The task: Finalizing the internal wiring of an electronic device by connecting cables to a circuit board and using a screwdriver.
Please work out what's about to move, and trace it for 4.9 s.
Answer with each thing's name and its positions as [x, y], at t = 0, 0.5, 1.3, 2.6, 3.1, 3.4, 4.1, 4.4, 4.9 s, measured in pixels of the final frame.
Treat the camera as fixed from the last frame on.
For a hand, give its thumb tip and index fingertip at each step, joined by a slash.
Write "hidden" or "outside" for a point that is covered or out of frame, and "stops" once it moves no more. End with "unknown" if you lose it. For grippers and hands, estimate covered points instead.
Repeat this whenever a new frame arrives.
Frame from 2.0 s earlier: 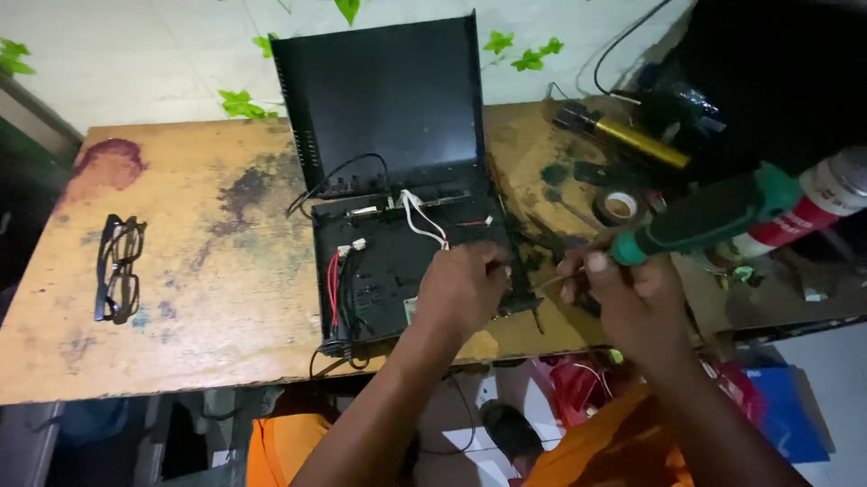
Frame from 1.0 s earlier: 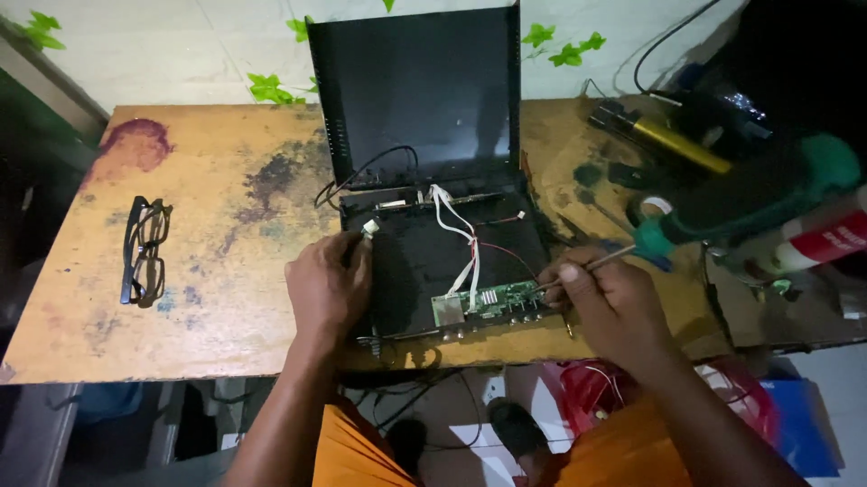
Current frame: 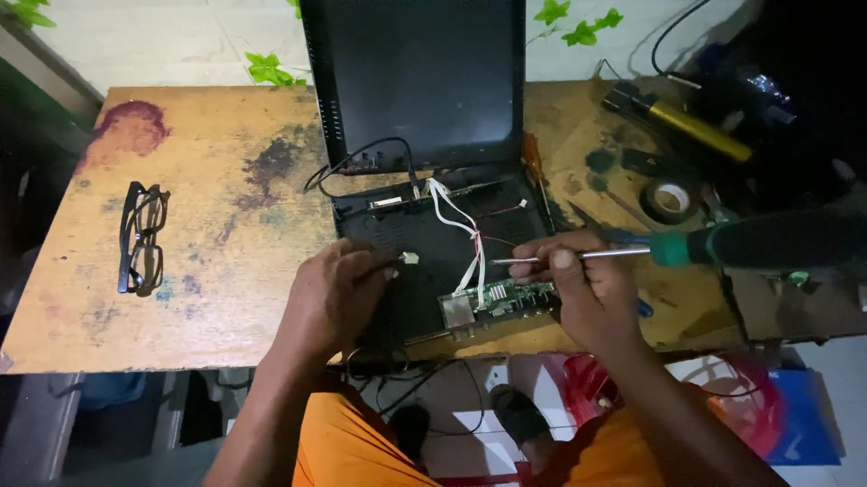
green and black screwdriver: [687, 248] [682, 249] [674, 248] [640, 290] [626, 269] [644, 253] [707, 272] [710, 269] [710, 288]
red and black wires with white connectors: [386, 266] hidden hidden [400, 270] [410, 265] [415, 273] [406, 270] stops
left hand: [391, 273]/[393, 263] [427, 310]/[429, 308] [418, 313]/[421, 310] [380, 277]/[387, 254] [391, 279]/[401, 257] [394, 281]/[403, 265] [391, 276]/[395, 255] stops
right hand: [546, 249]/[529, 261] [550, 252]/[533, 260] [555, 255]/[535, 261] [644, 277]/[601, 293] [618, 261]/[581, 280] [599, 266]/[571, 269] [583, 283]/[566, 269] [592, 281]/[567, 272] [583, 281]/[565, 276]

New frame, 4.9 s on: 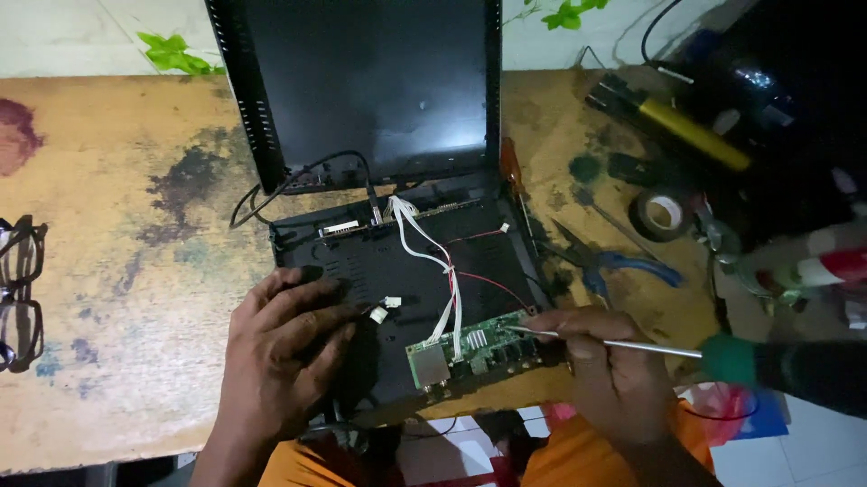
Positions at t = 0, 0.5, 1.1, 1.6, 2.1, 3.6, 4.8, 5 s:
green and black screwdriver: [738, 360] [736, 308] [742, 348] [741, 353] [744, 343] [437, 170] [424, 173] [433, 151]
black device chassis with circuit boards: [410, 298] [410, 299] [410, 299] [410, 297] [413, 299] [425, 292] stops
red and black wires with white connectors: [368, 313] [371, 312] [369, 313] [368, 313] [368, 313] [341, 313] stops
left hand: [348, 329]/[351, 309] [349, 332]/[351, 309] [348, 331]/[351, 310] [349, 330]/[353, 308] [349, 330]/[351, 309] [323, 240]/[314, 230] [325, 237]/[317, 215] [335, 235]/[322, 219]
right hand: [580, 337]/[560, 331] [581, 314]/[562, 317] [576, 325]/[556, 318] [581, 329]/[562, 320] [579, 323]/[560, 318] [484, 198]/[482, 200] [478, 191]/[479, 193] [486, 186]/[486, 189]

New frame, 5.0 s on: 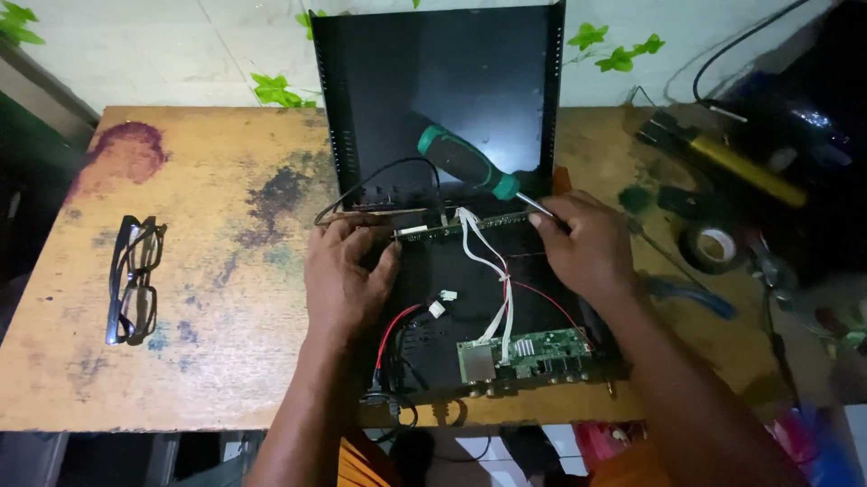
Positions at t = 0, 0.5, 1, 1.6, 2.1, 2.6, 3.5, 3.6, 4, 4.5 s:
green and black screwdriver: [492, 179] [489, 187] [489, 193] stops
black USB cable: [368, 174] [368, 174] [357, 180] [350, 184] [348, 189] [349, 182] [351, 173] stops
left hand: [401, 248]/[390, 234] [380, 215]/[373, 202] [419, 200]/[413, 187] [438, 202]/[416, 200] [406, 198]/[398, 216] [424, 187]/[402, 199] [431, 205]/[403, 195] [422, 206]/[403, 200] [424, 195]/[395, 193] [432, 191]/[398, 189]

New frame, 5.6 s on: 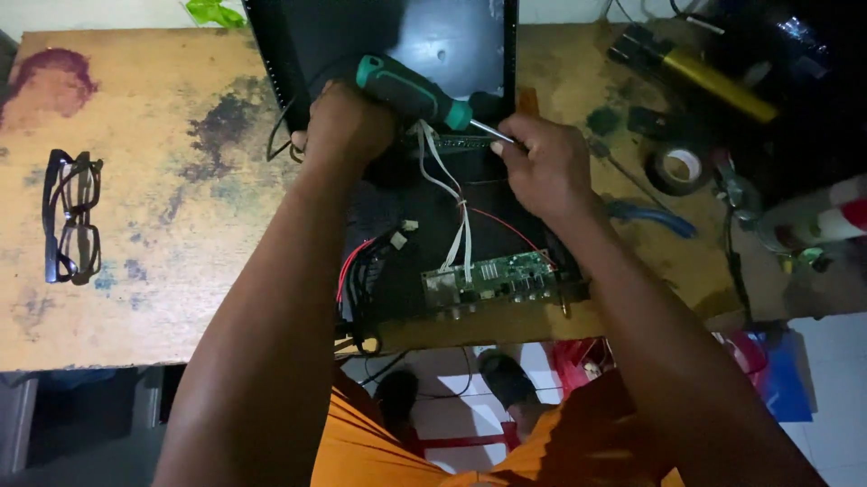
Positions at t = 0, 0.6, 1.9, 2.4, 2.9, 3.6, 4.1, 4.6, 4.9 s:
green and black screwdriver: [448, 111] [448, 114] [446, 110] [541, 51] [746, 218] [662, 218] [661, 233] [676, 221] [681, 225]
black USB cable: [291, 104] [297, 111] [235, 166] [242, 141] [239, 141] [237, 135] [206, 162] [254, 188] [254, 188]
left hand: [383, 110]/[355, 99] [390, 101]/[355, 97] [325, 166]/[311, 138] [325, 168]/[316, 150] [316, 166]/[316, 153] [312, 165]/[309, 140] [283, 163]/[285, 120] [420, 235]/[415, 241] [470, 254]/[459, 251]
right hand: [496, 142]/[498, 144] [506, 137]/[493, 143] [499, 139]/[499, 118] [547, 112]/[540, 116] [609, 235]/[578, 247] [539, 263]/[518, 263] [532, 263]/[517, 261] [543, 252]/[526, 252] [546, 246]/[532, 252]

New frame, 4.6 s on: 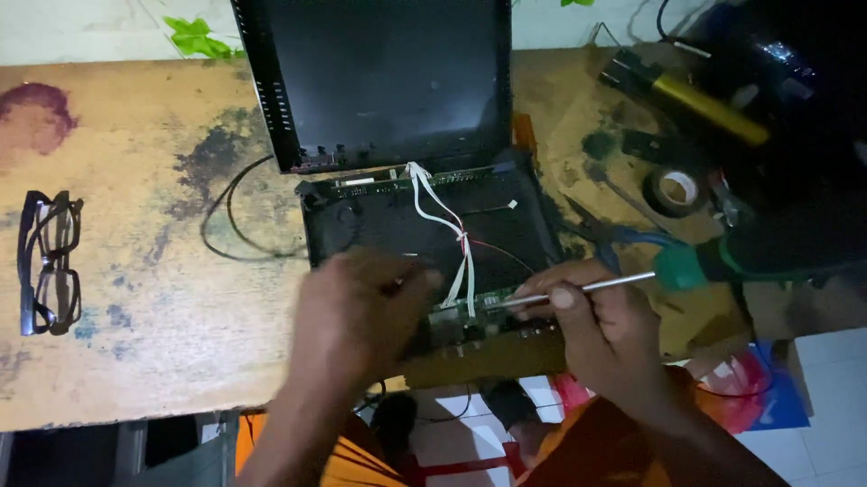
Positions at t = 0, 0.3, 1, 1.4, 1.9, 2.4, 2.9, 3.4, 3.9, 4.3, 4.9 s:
green and black screwdriver: [694, 265] [698, 268] [699, 279] [681, 265] [657, 260] [670, 248] [706, 258] [692, 274] [682, 264] [710, 267] [648, 303]
left hand: [424, 277]/[418, 282] [476, 295]/[463, 290] [462, 296]/[461, 277] [462, 301]/[452, 300] [462, 301]/[457, 298] [462, 301]/[454, 298] [461, 304]/[448, 284] [467, 305]/[456, 291] [466, 305]/[456, 294] [450, 312]/[457, 292] [445, 304]/[461, 277]
right hand: [555, 297]/[537, 294] [558, 290]/[542, 293] [548, 287]/[527, 292] [548, 281]/[532, 291] [538, 285]/[524, 291] [546, 276]/[532, 287] [565, 277]/[549, 286] [556, 284]/[532, 293] [548, 281]/[533, 295] [562, 286]/[543, 297] [513, 305]/[500, 303]

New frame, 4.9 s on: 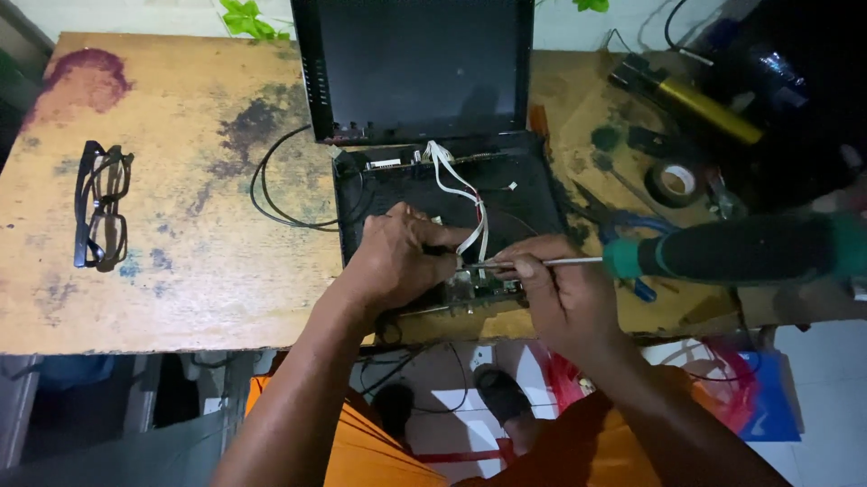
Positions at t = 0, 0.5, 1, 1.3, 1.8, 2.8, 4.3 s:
green and black screwdriver: [639, 257] [627, 250] [644, 247] [644, 240] [663, 242] [628, 253] [650, 210]
left hand: [459, 264]/[474, 242] [452, 267]/[471, 244] [456, 268]/[479, 245] [455, 267]/[477, 245] [447, 269]/[481, 250] [445, 265]/[471, 258] [470, 280]/[468, 287]
right hand: [521, 258]/[510, 259] [519, 257]/[502, 259] [525, 246]/[506, 250] [527, 244]/[508, 254] [533, 252]/[511, 259] [513, 257]/[500, 260] [541, 247]/[527, 263]

